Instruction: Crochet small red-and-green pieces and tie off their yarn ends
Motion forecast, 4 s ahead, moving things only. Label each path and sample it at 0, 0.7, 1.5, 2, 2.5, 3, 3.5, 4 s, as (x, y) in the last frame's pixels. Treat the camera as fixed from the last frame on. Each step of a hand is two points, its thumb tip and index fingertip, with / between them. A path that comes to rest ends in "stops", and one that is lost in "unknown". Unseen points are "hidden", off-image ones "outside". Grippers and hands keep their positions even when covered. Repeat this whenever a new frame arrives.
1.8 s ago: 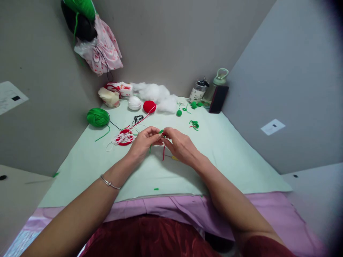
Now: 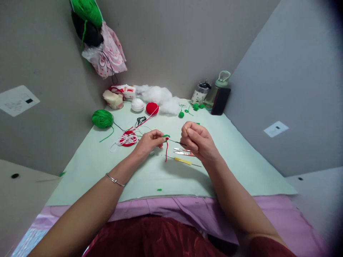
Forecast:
needle threaded with black yarn: (182, 136) (170, 134) (169, 137) (201, 122) (170, 137) (169, 137) (167, 137) (168, 131)
right hand: (184, 128)/(183, 136) (170, 136)/(170, 137) (168, 140)/(170, 140) (198, 124)/(194, 127) (170, 137)/(171, 141) (170, 140)/(170, 144) (167, 137)/(168, 141) (171, 132)/(171, 136)

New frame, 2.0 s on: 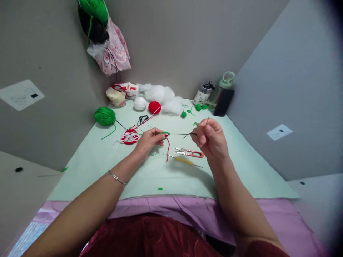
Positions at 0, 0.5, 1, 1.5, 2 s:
needle threaded with black yarn: (207, 122) (173, 136) (172, 137) (170, 136) (172, 131)
right hand: (204, 124)/(199, 127) (173, 137)/(174, 140) (173, 139)/(173, 143) (170, 136)/(171, 140) (175, 132)/(174, 135)

